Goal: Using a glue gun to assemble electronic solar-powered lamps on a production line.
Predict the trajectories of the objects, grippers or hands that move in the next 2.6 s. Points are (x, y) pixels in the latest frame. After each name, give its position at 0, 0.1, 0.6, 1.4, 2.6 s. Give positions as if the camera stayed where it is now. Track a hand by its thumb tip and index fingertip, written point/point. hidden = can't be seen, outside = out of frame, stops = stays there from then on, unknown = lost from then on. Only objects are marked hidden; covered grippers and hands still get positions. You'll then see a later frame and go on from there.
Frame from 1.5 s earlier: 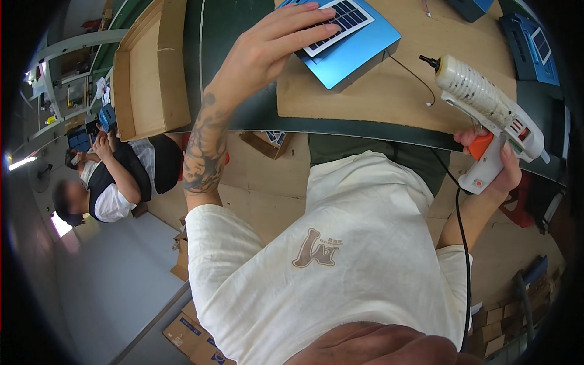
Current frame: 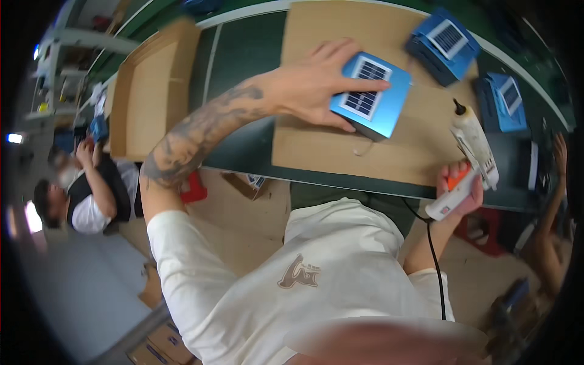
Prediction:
blue solar lamp housing: (370, 94) (377, 85) (367, 77) (367, 73) (364, 104)
white glue gun with orange trigger: (473, 155) (483, 164) (477, 148) (472, 142) (453, 129)
left hand: (341, 126)/(382, 100) (357, 110)/(375, 68) (314, 54)/(355, 59) (322, 52)/(367, 62) (334, 67)/(367, 67)
right hand: (481, 177)/(463, 163) (486, 190)/(471, 172) (468, 189)/(447, 140) (473, 189)/(451, 140) (445, 152)/(437, 141)

